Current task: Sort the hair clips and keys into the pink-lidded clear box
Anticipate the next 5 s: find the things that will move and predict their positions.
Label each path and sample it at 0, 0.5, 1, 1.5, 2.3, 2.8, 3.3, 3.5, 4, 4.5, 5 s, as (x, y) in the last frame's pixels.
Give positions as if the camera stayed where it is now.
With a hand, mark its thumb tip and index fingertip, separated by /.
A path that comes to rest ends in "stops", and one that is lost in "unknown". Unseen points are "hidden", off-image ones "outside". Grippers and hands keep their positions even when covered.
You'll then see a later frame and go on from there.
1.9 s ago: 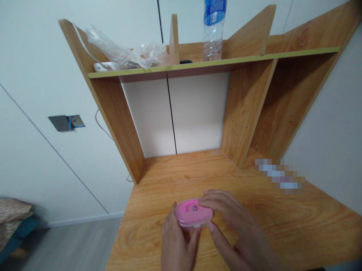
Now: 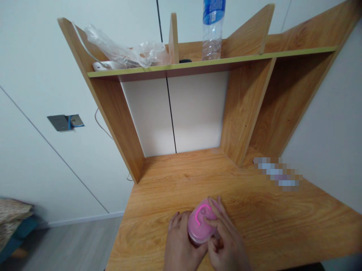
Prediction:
clear plastic box with pink handle: (203, 223) (198, 216) (202, 214) stops
pink oval tray: (203, 221) (198, 212) (202, 214) stops
bunch of small hair ties: (203, 212) (198, 204) (201, 204) (203, 204) stops
left hand: (207, 236)/(199, 218) (194, 228)/(186, 206) (196, 227)/(184, 203) (195, 227)/(181, 204) (195, 228)/(185, 204) stops
right hand: (216, 234)/(205, 221) (210, 230)/(204, 211) (211, 219)/(222, 207) (206, 220)/(216, 196) (206, 220)/(212, 199) (207, 221)/(213, 201) stops

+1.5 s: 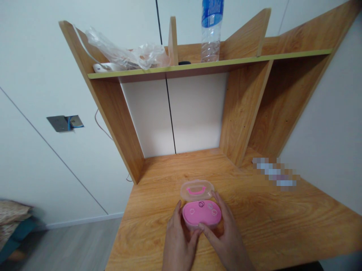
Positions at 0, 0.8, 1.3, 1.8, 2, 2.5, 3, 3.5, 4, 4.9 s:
left hand: (194, 227)/(180, 204) (194, 228)/(184, 205) (195, 228)/(184, 204) (196, 229)/(186, 205) (196, 229)/(186, 205) (194, 229)/(185, 204) (195, 227)/(184, 205) (196, 227)/(184, 205) (198, 229)/(184, 204) (184, 226)/(179, 207)
right hand: (206, 220)/(215, 196) (205, 221)/(212, 199) (206, 221)/(212, 202) (207, 222)/(212, 204) (207, 223)/(212, 204) (206, 223)/(210, 201) (207, 224)/(210, 205) (206, 223)/(211, 203) (207, 225)/(214, 204) (207, 228)/(216, 202)

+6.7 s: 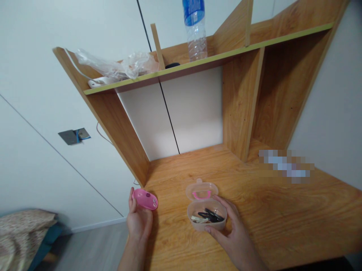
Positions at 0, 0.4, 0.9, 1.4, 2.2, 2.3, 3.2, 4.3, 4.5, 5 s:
pink oval tray: (145, 199) (146, 199) (147, 198) (149, 197) (153, 195) (153, 194) (154, 194) (152, 224) (151, 223) (157, 191)
bunch of small hair ties: (149, 196) (150, 196) (152, 196) (153, 196) (159, 201) (159, 201) stops
left hand: (137, 198)/(132, 190) (138, 195)/(134, 188) (141, 193)/(137, 185) (145, 193)/(138, 185) (152, 192)/(147, 184) (153, 192)/(148, 184) (153, 194)/(147, 184) (147, 234)/(141, 223) (147, 233)/(142, 221) (154, 196)/(148, 190)

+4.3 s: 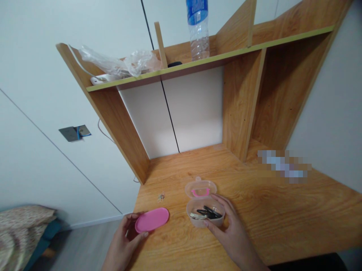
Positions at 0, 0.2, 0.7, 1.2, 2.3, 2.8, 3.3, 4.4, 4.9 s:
clear plastic box with pink handle: (205, 209) (205, 208) (205, 208) (205, 208) (197, 203) (193, 198) (193, 200) (192, 201) (210, 186)
pink oval tray: (152, 220) (151, 219) (157, 188) stops
bunch of metallic hair clips: (198, 216) (198, 216) (198, 216) (198, 216) (192, 211) (190, 204) (190, 197) (187, 206) (186, 203)
left hand: (148, 229)/(141, 218) (147, 228)/(142, 217) (154, 193)/(148, 187) (155, 193)/(150, 184) (187, 206)/(190, 201) (183, 202)/(182, 194) (178, 211)/(180, 201) (182, 193)/(186, 193) (178, 194)/(182, 194)
right hand: (212, 218)/(213, 197) (212, 218)/(213, 197) (212, 218)/(214, 197) (213, 219)/(215, 196) (205, 212)/(206, 187) (208, 194)/(201, 185) (203, 211)/(204, 195) (208, 217)/(210, 194) (222, 197)/(223, 188)

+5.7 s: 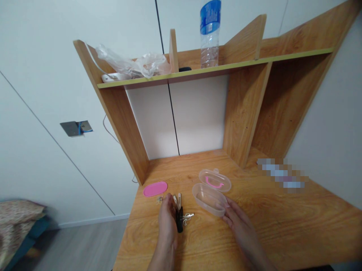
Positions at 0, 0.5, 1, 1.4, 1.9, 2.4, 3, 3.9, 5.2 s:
clear plastic box with pink handle: (211, 196) (201, 198) (196, 185) (196, 181) (195, 177) stops
left hand: (169, 195)/(173, 194) (190, 219)/(185, 200) (185, 218)/(180, 200) (181, 216)/(176, 204) (183, 217)/(178, 206) (185, 220)/(182, 205) (183, 230)/(173, 206) (179, 245)/(170, 218) (175, 243)/(177, 230)
right hand: (226, 203)/(221, 198) (220, 197)/(213, 192) (205, 195)/(205, 180) (203, 190)/(205, 176) (204, 189)/(207, 173) (207, 188)/(205, 172) (214, 231)/(212, 204) (208, 245)/(206, 215) (208, 242)/(208, 215)

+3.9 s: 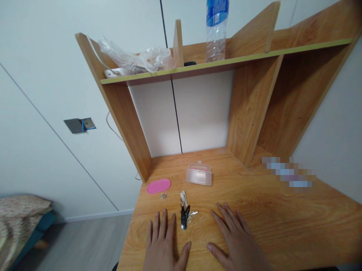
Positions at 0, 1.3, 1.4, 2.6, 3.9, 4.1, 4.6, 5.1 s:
black snap hair clip: (183, 218) (179, 220) (177, 229) (170, 235) (170, 222) (174, 222) (202, 218) (197, 226)
black snap hair clip: (187, 213) (187, 213) (187, 213) (187, 213) (212, 221) (216, 223) (221, 222) (220, 222)
left hand: (183, 241)/(174, 216) (179, 240)/(181, 228) (176, 237)/(179, 235) (170, 235)/(169, 224) (167, 230)/(168, 221) (169, 228)/(172, 227) (199, 226)/(202, 230) (203, 232)/(202, 232)

